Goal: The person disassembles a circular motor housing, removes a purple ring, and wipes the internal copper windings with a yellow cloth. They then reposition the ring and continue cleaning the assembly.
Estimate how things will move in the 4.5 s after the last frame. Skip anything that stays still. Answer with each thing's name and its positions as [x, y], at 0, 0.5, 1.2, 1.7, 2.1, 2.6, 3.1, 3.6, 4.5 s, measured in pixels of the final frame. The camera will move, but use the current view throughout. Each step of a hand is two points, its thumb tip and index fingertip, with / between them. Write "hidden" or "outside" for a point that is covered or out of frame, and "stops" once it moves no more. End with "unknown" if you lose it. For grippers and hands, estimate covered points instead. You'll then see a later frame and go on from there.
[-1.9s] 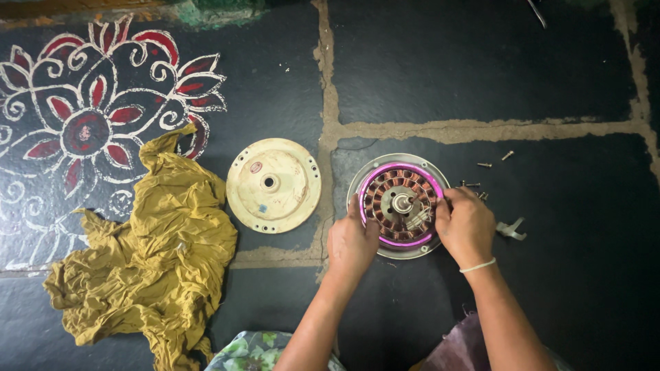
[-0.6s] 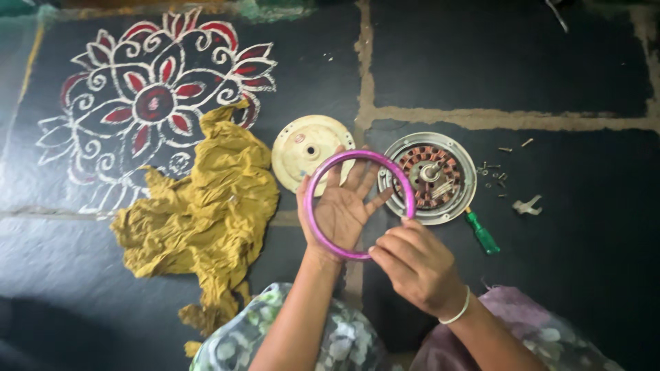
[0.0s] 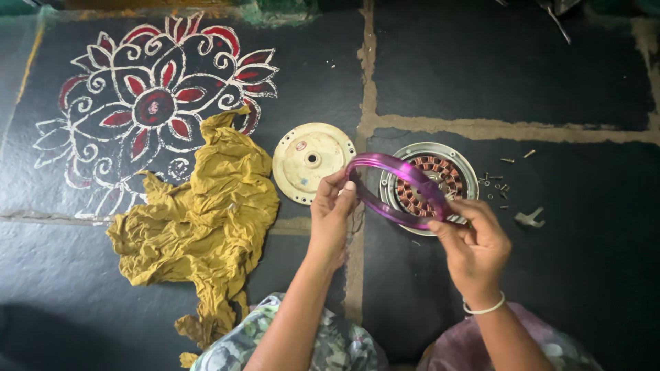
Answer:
purple ring: [397, 191] [421, 185] [351, 166] [320, 165] [423, 205] [514, 188] [517, 186] [426, 209] [392, 208]
cream round motor cover: [315, 162] [315, 162] [315, 162] [315, 162] [315, 162] [307, 163] [342, 163] [391, 207] [386, 208]
left hand: [351, 184]/[351, 171] [370, 184]/[366, 177] [292, 161]/[312, 176] [259, 167]/[284, 183] [363, 173]/[383, 192] [343, 190]/[319, 156] [328, 180]/[321, 148] [327, 214]/[367, 198] [333, 223]/[368, 208]
right hand: [431, 222]/[442, 204] [461, 204]/[468, 187] [502, 187]/[501, 183] [475, 198]/[474, 195] [496, 210]/[460, 212] [595, 209]/[551, 209] [572, 211]/[531, 200] [414, 266]/[419, 251] [376, 267]/[371, 247]

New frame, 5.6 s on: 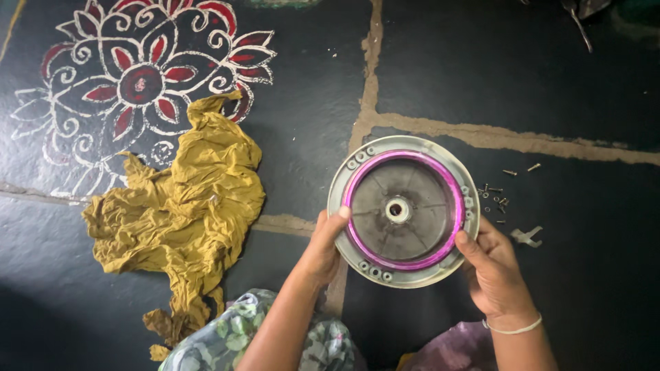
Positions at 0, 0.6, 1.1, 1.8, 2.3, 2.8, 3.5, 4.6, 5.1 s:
purple ring: [403, 210] [412, 212] [394, 209] [322, 165] [382, 200] [403, 202] [330, 164] [309, 164] [313, 165]
cream round motor cover: [403, 211] [413, 209] [397, 205] [323, 166] [384, 198] [403, 201] [331, 165] [310, 166] [313, 166]
left hand: [342, 209]/[366, 198] [368, 218]/[361, 191] [349, 203]/[340, 176] [274, 175]/[279, 168] [326, 187]/[328, 174] [356, 196]/[349, 174] [286, 176]/[290, 171] [297, 183]/[267, 188] [379, 235]/[366, 206]
right hand: [460, 235]/[450, 213] [458, 234]/[456, 213] [431, 238]/[427, 216] [472, 216]/[470, 208] [472, 247]/[447, 213] [444, 236]/[449, 207] [476, 220]/[476, 201] [519, 202]/[516, 192] [479, 200]/[480, 190]

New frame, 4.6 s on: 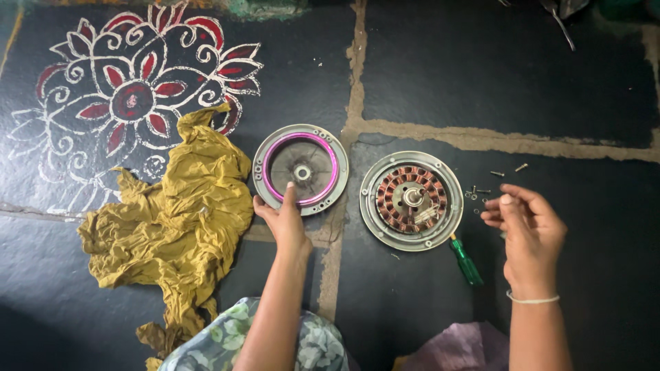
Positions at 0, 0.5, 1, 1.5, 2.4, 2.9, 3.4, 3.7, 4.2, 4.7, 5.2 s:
motor housing with copper windings: [411, 200] [411, 200] [417, 201] [404, 201] [403, 198] [407, 200] [401, 199] [405, 200] [398, 201] stops
yellow cloth: [177, 222] [177, 222] [177, 222] [177, 222] [177, 222] [177, 222] [177, 222] [177, 222] [170, 216] [156, 250] [261, 270]
left hand: [289, 187]/[260, 193] [370, 236]/[356, 207] [382, 221]/[366, 204] [364, 217]/[351, 197] [364, 211]/[344, 185] [359, 215]/[345, 186] [354, 223]/[343, 190] [361, 214]/[350, 191] [237, 186]/[215, 170] [197, 248]/[191, 249] [374, 246]/[379, 211]
right hand: [504, 198]/[501, 188] [466, 197]/[468, 188] [464, 214]/[470, 192] [447, 223]/[456, 198] [452, 241]/[463, 227] [426, 214]/[441, 186] [427, 227]/[434, 221] [415, 234]/[433, 216] [412, 229]/[429, 217] [422, 217]/[444, 190] [418, 210]/[446, 182]

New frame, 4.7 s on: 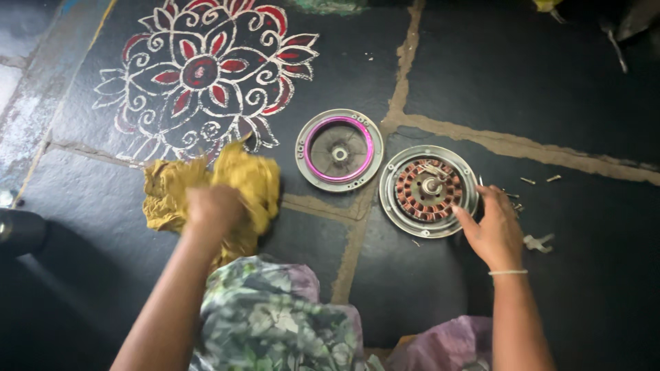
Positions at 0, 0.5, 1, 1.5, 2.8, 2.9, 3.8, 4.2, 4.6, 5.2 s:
yellow cloth: [211, 198] [299, 222] [295, 216] [318, 201] [321, 200] [322, 201] [315, 200] [314, 201] [320, 202] [321, 201]
left hand: [243, 206]/[237, 207] [404, 226]/[413, 195] [367, 241]/[364, 231] [417, 205]/[418, 188] [422, 202]/[418, 173] [423, 204]/[419, 174] [382, 191]/[378, 161] [386, 188]/[378, 161] [396, 187]/[389, 193] [411, 194]/[421, 171]
right hand: [455, 209]/[481, 186] [451, 204]/[484, 181] [454, 197]/[490, 178] [448, 199]/[480, 178] [458, 192]/[480, 179] [458, 192]/[478, 180] [459, 187]/[476, 179] [460, 188]/[478, 181] [458, 189]/[476, 180] [452, 191]/[473, 176]

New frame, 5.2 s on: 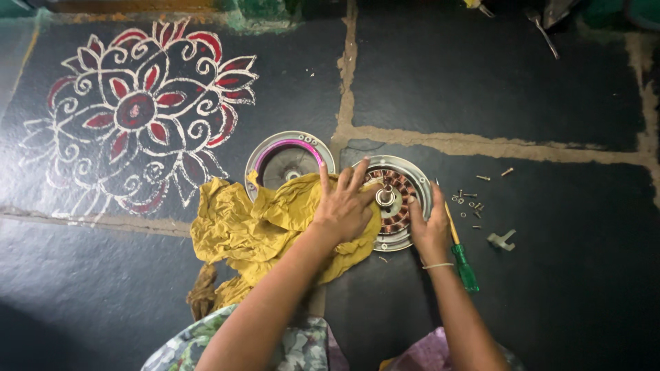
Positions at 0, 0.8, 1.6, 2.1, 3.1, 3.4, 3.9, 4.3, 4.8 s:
motor housing with copper windings: [384, 202] [387, 201] [390, 203] [390, 203] [390, 203] [390, 203] [396, 197] stops
yellow cloth: [276, 232] [279, 232] [309, 267] [365, 286] [465, 295] [427, 307] [433, 297] stops
left hand: [371, 209]/[379, 184] [374, 211]/[373, 189] [356, 272]/[379, 242] [380, 336]/[375, 253] [461, 354]/[451, 316] [379, 256]/[369, 239] [404, 239]/[370, 184] [403, 242]/[374, 182] [401, 238]/[375, 179]
right hand: [412, 199]/[432, 181] [413, 195]/[433, 183] [387, 260]/[380, 225] [459, 262]/[461, 256] [504, 257]/[506, 202] [434, 242]/[443, 215] [436, 249]/[442, 240] [423, 232]/[422, 217] [423, 243]/[420, 220]

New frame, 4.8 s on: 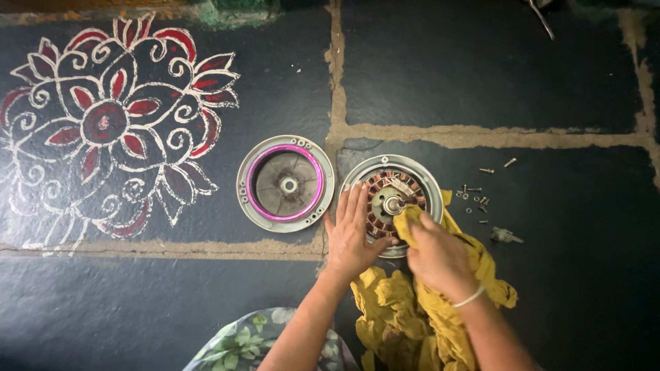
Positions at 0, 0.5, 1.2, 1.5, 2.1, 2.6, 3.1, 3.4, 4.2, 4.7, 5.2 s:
right hand: [415, 247]/[410, 222] [412, 242]/[412, 224] [414, 237]/[413, 218] [436, 234]/[427, 213] [395, 249]/[390, 224] [418, 241]/[414, 211] [441, 224]/[439, 210] [409, 228]/[408, 199] [416, 224]/[412, 205] [412, 237]/[415, 227] [395, 251]/[401, 237]

